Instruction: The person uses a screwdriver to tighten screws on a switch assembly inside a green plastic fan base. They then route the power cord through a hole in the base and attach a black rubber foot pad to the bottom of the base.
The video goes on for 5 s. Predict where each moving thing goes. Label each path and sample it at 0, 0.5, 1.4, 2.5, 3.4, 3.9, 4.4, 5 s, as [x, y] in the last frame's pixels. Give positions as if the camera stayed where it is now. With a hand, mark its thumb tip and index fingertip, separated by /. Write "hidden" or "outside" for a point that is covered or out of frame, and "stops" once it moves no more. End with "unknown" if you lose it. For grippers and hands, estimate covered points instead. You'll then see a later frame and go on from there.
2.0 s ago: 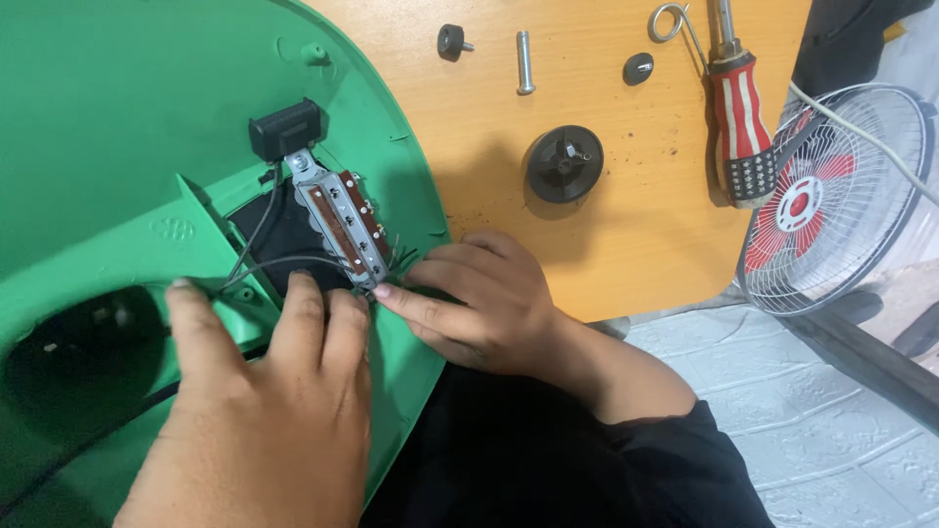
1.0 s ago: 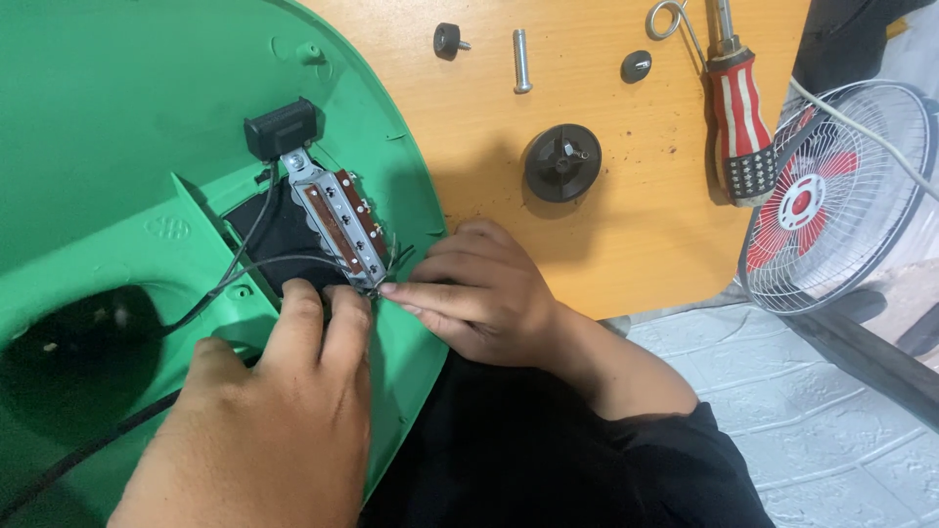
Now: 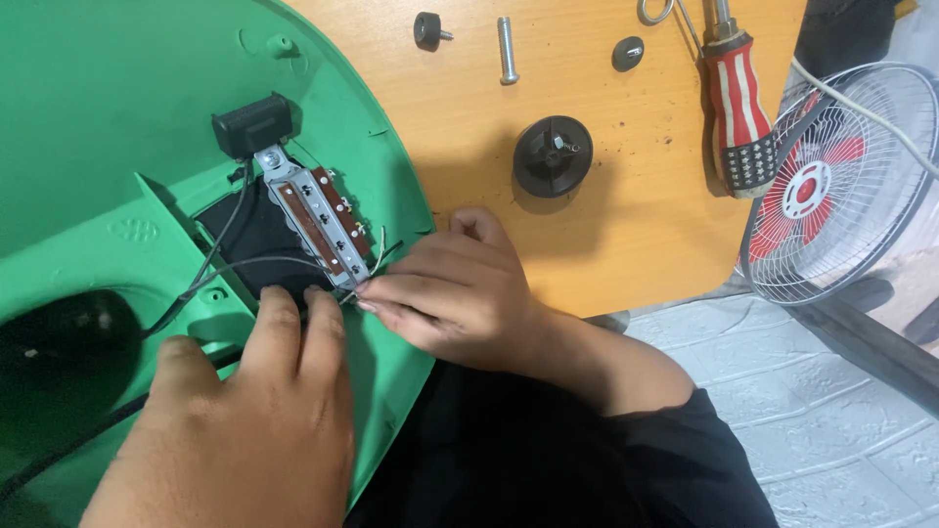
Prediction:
stars-and-stripes screwdriver: [732, 79] [732, 79] [732, 79] [767, 91] [683, 271] [656, 249] [717, 280] [755, 314]
small silver screw: hidden hidden hidden [404, 213] [404, 213] [416, 208] [410, 242] [420, 284]
left hand: [317, 412]/[314, 338] [328, 391]/[336, 293] [328, 388]/[348, 288] [328, 390]/[344, 283] [333, 392]/[338, 301] [339, 389]/[346, 293] [366, 445]/[327, 301] [348, 369]/[355, 323]
right hand: [373, 290]/[368, 287] [369, 292]/[374, 289] [408, 314]/[367, 295] [757, 121]/[798, 100] [848, 285]/[878, 261] [795, 275]/[848, 252] [907, 319]/[920, 286] outside

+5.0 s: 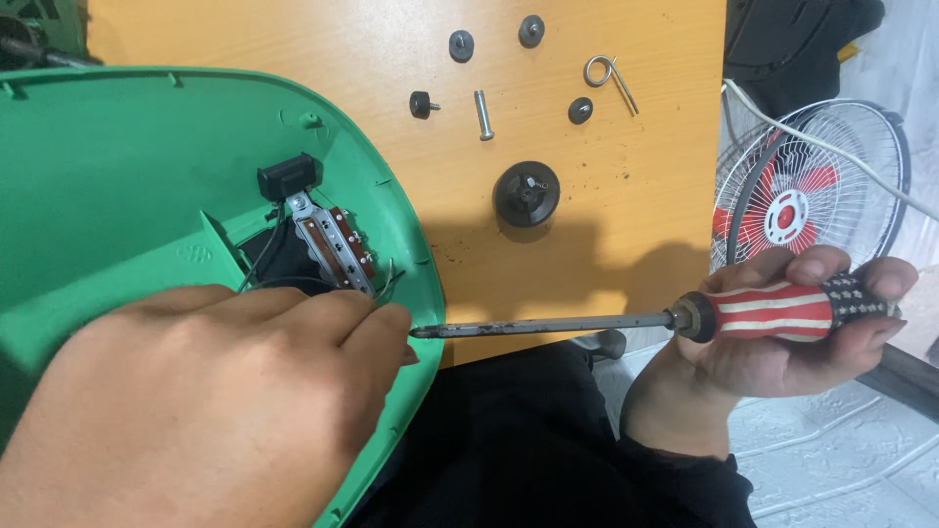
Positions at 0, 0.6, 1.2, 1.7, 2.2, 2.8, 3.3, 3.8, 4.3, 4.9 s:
stars-and-stripes screwdriver: [704, 317] [719, 320] [721, 338] [720, 381] [722, 335] [702, 334] [704, 316] [615, 309] [578, 312] [568, 314]
small silver screw: [405, 309] [416, 342] [412, 342] [388, 310] [403, 311] [404, 317] [405, 322] [375, 328] [362, 329] [357, 319]
left hand: [336, 380]/[343, 342] [331, 375]/[396, 344] [374, 373]/[396, 379] [289, 356]/[346, 333] [326, 333]/[371, 300] [325, 349]/[352, 303] [379, 332]/[338, 263] [315, 492]/[304, 320] [296, 478]/[302, 341] [297, 489]/[307, 313]
right hand: [889, 326]/[877, 283] [897, 332]/[890, 287] [898, 365]/[903, 331] [885, 503]/[923, 413] [747, 370]/[896, 344] [848, 377]/[891, 338] [842, 338]/[876, 298] [719, 322]/[765, 289] [680, 328]/[727, 289] [666, 339]/[720, 302]

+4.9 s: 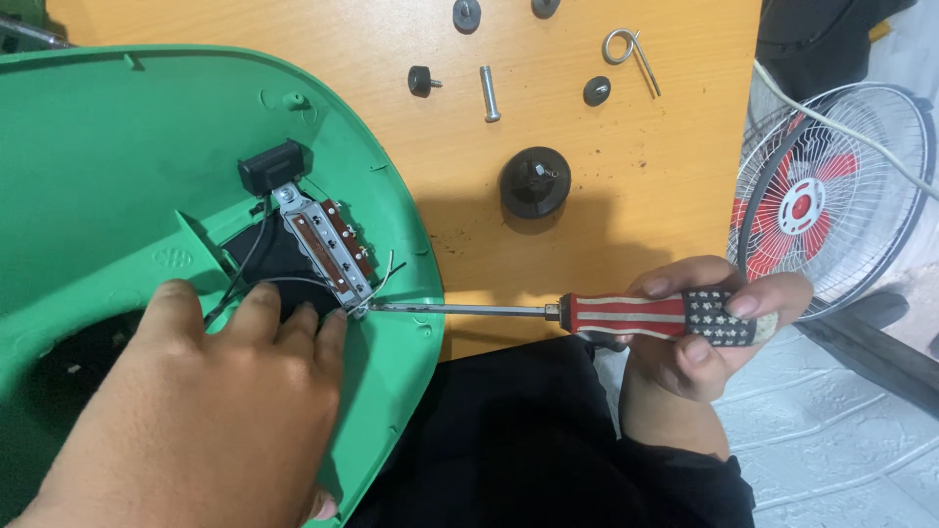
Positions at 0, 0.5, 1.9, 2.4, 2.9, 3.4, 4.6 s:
stars-and-stripes screwdriver: [587, 314] [582, 353] [575, 350] [572, 365] [568, 367] stops
left hand: [298, 479]/[310, 301] [304, 394]/[319, 302] [319, 408]/[346, 332] [327, 405]/[353, 337] [325, 408]/[350, 342] [327, 404]/[344, 342] [337, 397]/[348, 343]
right hand: [687, 343]/[748, 307] [676, 435]/[778, 418] [709, 461]/[783, 398] [674, 443]/[792, 445] [621, 458]/[768, 458] [646, 487]/[754, 435] [640, 435]/[757, 445]

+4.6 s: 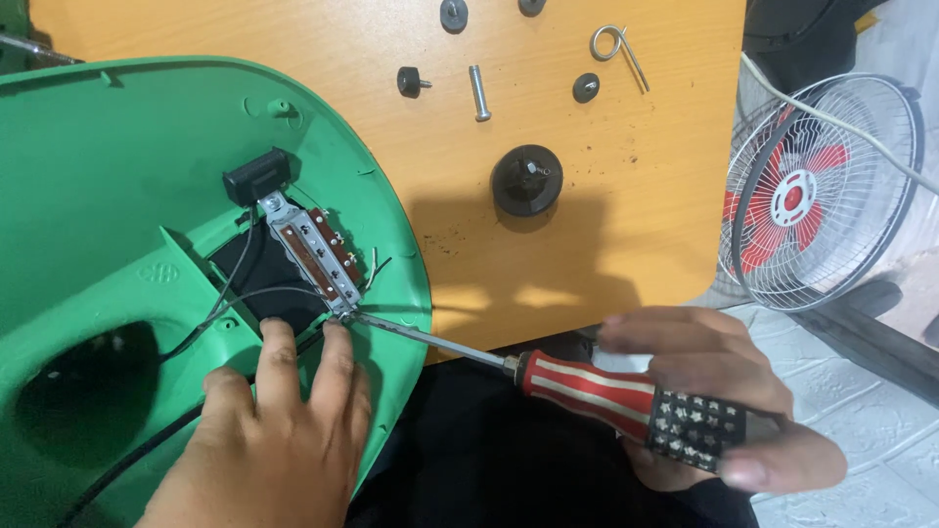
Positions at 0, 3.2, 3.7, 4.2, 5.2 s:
green plastic fan base: [155, 287] hidden hidden [130, 318] [165, 280]
stars-and-stripes screwdriver: [555, 380] [563, 362] [571, 329] [579, 334] [577, 326]
small silver screw: [349, 315] [308, 324] [305, 328] [316, 332] [318, 342]
black power cord: [154, 441] [154, 441] [154, 441] [154, 441] [150, 387]
right hand: [627, 440]/[738, 449] [637, 427]/[727, 397] [641, 372]/[747, 328] [654, 387]/[741, 380] [661, 386]/[750, 357]

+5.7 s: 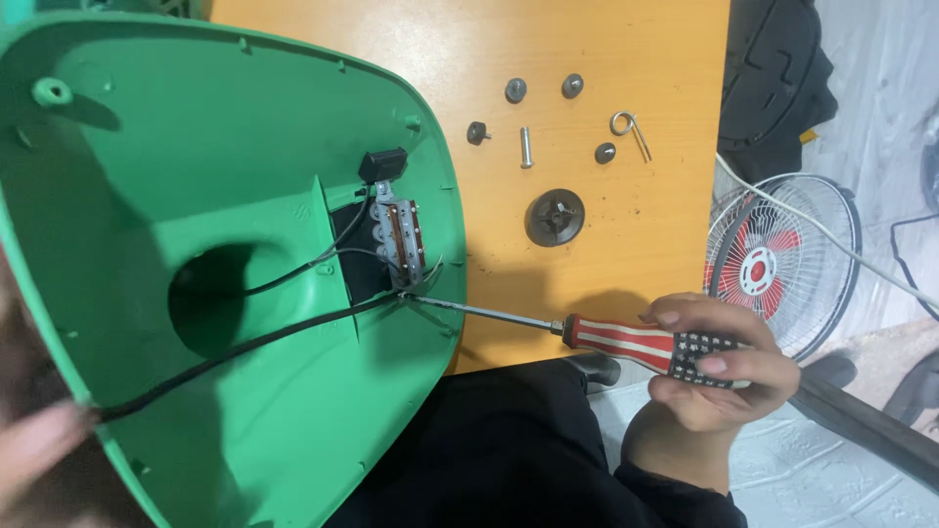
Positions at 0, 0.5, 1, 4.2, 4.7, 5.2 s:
stars-and-stripes screwdriver: [590, 334] [582, 349] [586, 342] [627, 151] stops
black power cord: [235, 352] [240, 336] [246, 329] hidden hidden [203, 298]
black plastic base cover: [769, 66] [769, 66] [769, 66] [730, 90] [765, 174] [849, 374]
left hand: [202, 453]/[148, 349] [191, 466]/[175, 381] [201, 457]/[170, 351] unknown
right hand: [647, 385]/[715, 362] [630, 393]/[704, 386] [644, 380]/[735, 364] [710, 118]/[720, 110] unknown

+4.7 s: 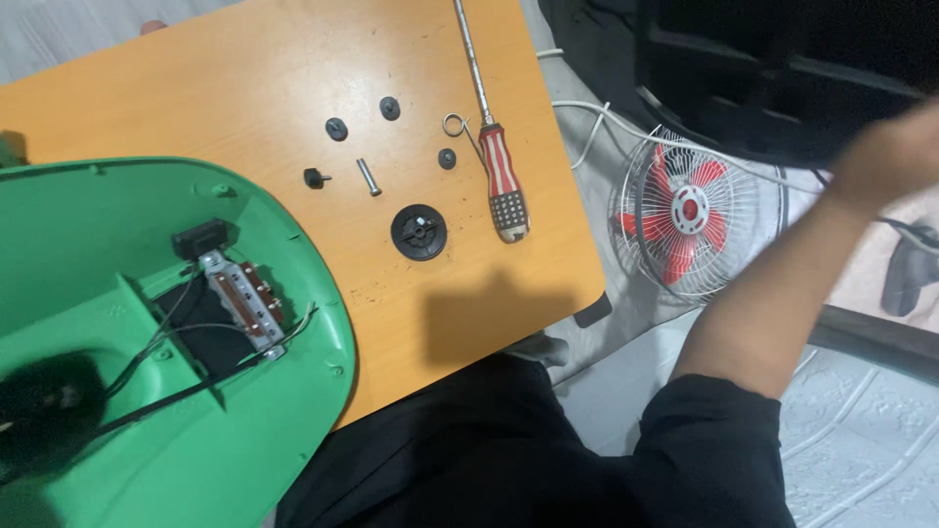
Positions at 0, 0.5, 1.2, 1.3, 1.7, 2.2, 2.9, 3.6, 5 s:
green plastic fan base: hidden [102, 383] outside outside outside outside outside [29, 390] outside
black power cord: hidden [91, 424] outside outside outside outside outside outside hidden
black plastic base cover: [618, 108] [704, 329] [133, 372] [112, 371] [85, 403] [94, 377] [100, 384] [222, 290] [26, 424]

